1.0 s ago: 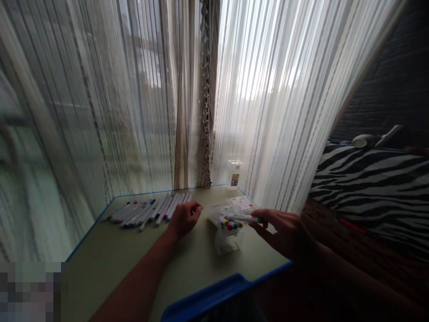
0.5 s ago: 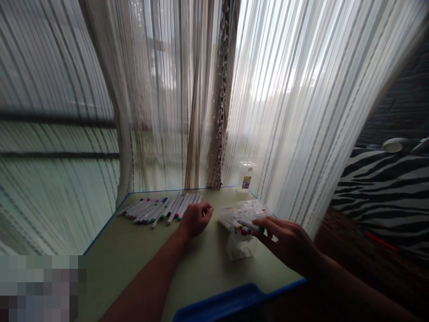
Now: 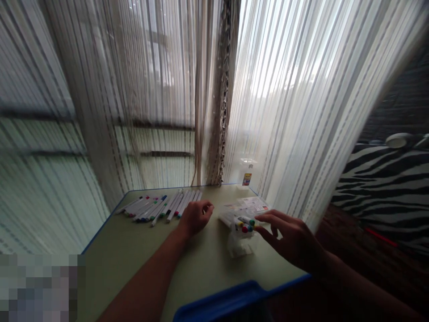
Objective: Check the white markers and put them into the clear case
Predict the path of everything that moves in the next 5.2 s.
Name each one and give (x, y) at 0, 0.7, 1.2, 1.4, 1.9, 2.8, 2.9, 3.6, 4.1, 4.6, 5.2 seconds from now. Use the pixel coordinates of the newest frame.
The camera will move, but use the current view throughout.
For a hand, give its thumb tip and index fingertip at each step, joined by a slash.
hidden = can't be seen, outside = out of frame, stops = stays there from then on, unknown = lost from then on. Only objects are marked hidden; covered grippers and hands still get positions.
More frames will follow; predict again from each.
left hand: (213, 207)/(213, 212) (215, 205)/(214, 212) (217, 208)/(216, 215) (215, 208)/(214, 214) (215, 209)/(214, 215) (221, 214)/(220, 220) (221, 214)/(220, 220) (220, 213)/(219, 217) (220, 213)/(220, 217) (220, 212)/(220, 217) (219, 209)/(217, 216)
right hand: (260, 229)/(257, 224) (242, 187)/(239, 193) (239, 189)/(238, 199) (237, 191)/(237, 201) (235, 194)/(236, 204) (236, 193)/(238, 203) (236, 193)/(237, 203) (235, 195)/(237, 204) (235, 194)/(237, 204) (235, 195)/(237, 205) (237, 192)/(236, 200)

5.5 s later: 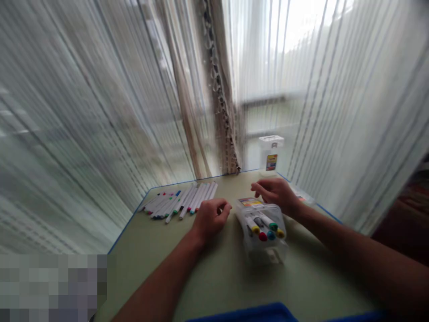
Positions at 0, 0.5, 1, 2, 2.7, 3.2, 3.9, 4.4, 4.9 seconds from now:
left hand: (230, 207)/(231, 214) (230, 209)/(231, 213) (230, 210)/(232, 214) (226, 203)/(226, 208) (229, 208)/(228, 213) (201, 195)/(203, 193) (215, 207)/(213, 201) (215, 208)/(211, 207) (211, 200)/(211, 202)

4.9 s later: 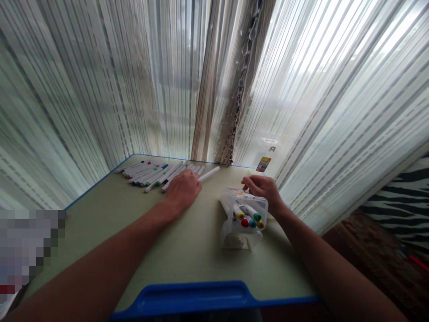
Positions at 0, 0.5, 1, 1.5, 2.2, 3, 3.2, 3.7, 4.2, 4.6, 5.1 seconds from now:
white marker with pale cap: (207, 175) (229, 173) (233, 172) (231, 172) (229, 172) (225, 176) (226, 176) stops
left hand: (200, 181)/(198, 183) (212, 176)/(217, 175) (216, 176)/(217, 174) (214, 174)/(214, 173) (208, 168)/(212, 168) (216, 175)/(207, 176) (216, 175)/(208, 177) (220, 179)/(213, 179) (215, 174)/(212, 178) (220, 180)/(212, 179) (214, 174)/(213, 177)
right hand: (242, 178)/(242, 186) (252, 170)/(247, 168) (255, 170)/(252, 168) (249, 174)/(250, 169) (252, 171)/(247, 172) (247, 175)/(244, 174) (247, 176)/(244, 174) (244, 179)/(243, 179) (244, 179)/(243, 178) (242, 181)/(244, 181) (246, 175)/(245, 178)

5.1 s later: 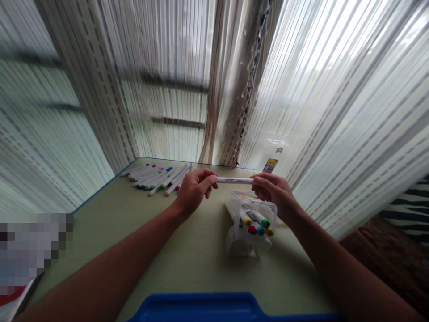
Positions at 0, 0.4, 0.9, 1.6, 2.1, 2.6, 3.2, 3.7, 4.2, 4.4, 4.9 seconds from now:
left hand: (219, 177)/(218, 180) (217, 177)/(219, 179) (222, 180)/(218, 180) (227, 183)/(218, 183) (224, 183)/(217, 183) (225, 185)/(219, 181) (222, 181)/(217, 184) (223, 183)/(217, 185) (224, 182)/(218, 180) (224, 181)/(218, 178) (222, 185)/(217, 185)

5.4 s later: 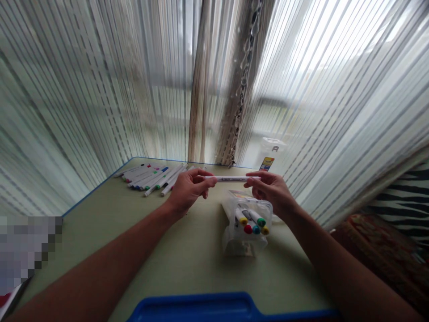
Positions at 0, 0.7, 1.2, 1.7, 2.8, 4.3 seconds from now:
left hand: (220, 181)/(214, 179) (214, 172)/(215, 172) (222, 182)/(214, 184) (209, 171)/(214, 173) (215, 176)/(211, 171) (217, 179)/(212, 173)

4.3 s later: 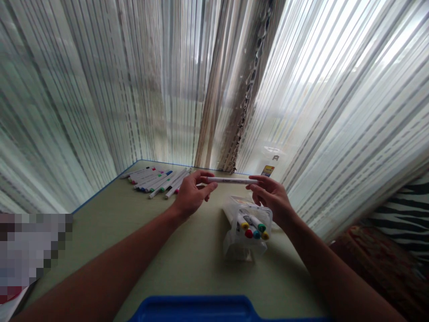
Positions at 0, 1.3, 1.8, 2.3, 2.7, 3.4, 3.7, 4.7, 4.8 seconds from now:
white marker with pale cap: (232, 181) (230, 185) (233, 185) (233, 186) (232, 185) (230, 183) (231, 182) (236, 189) (236, 189)
left hand: (220, 184)/(215, 178) (223, 187)/(217, 185) (225, 189)/(219, 185) (225, 189)/(220, 185) (224, 188)/(221, 184) (213, 179)/(216, 179) (212, 180)/(217, 180) (226, 191)/(223, 191) (226, 190)/(223, 191)
right hand: (250, 186)/(249, 179) (245, 191)/(247, 187) (244, 192)/(250, 189) (244, 192)/(245, 186) (244, 192)/(244, 186) (251, 184)/(246, 180) (254, 182)/(247, 181) (245, 190)/(252, 190) (245, 190)/(252, 190)

